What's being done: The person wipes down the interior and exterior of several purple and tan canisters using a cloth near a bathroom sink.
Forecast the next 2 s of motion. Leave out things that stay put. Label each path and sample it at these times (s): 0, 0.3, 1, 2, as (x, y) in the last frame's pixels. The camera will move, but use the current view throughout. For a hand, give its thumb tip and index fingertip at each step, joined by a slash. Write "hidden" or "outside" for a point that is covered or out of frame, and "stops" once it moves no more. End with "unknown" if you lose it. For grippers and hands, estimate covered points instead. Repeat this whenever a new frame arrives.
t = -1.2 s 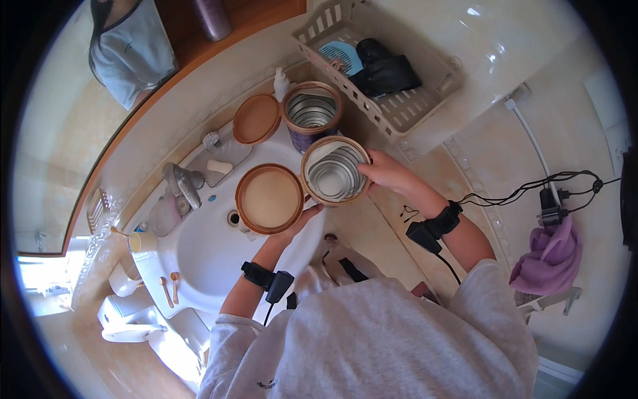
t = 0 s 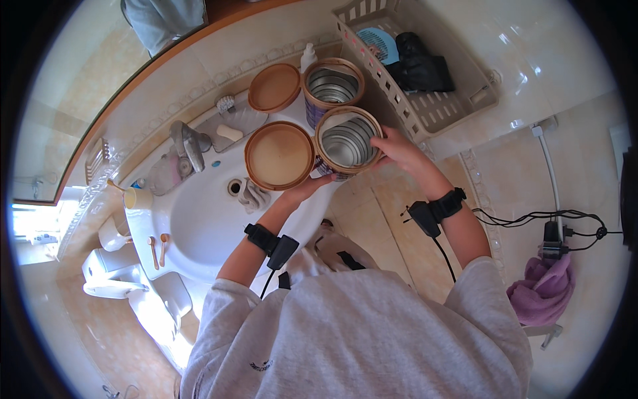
left hand: (335, 179)/(323, 148) (338, 178)/(325, 149) (339, 185)/(322, 151) (266, 196)/(247, 178)
right hand: (370, 141)/(365, 133) (369, 138)/(368, 135) (397, 142)/(397, 146) (276, 220)/(273, 220)

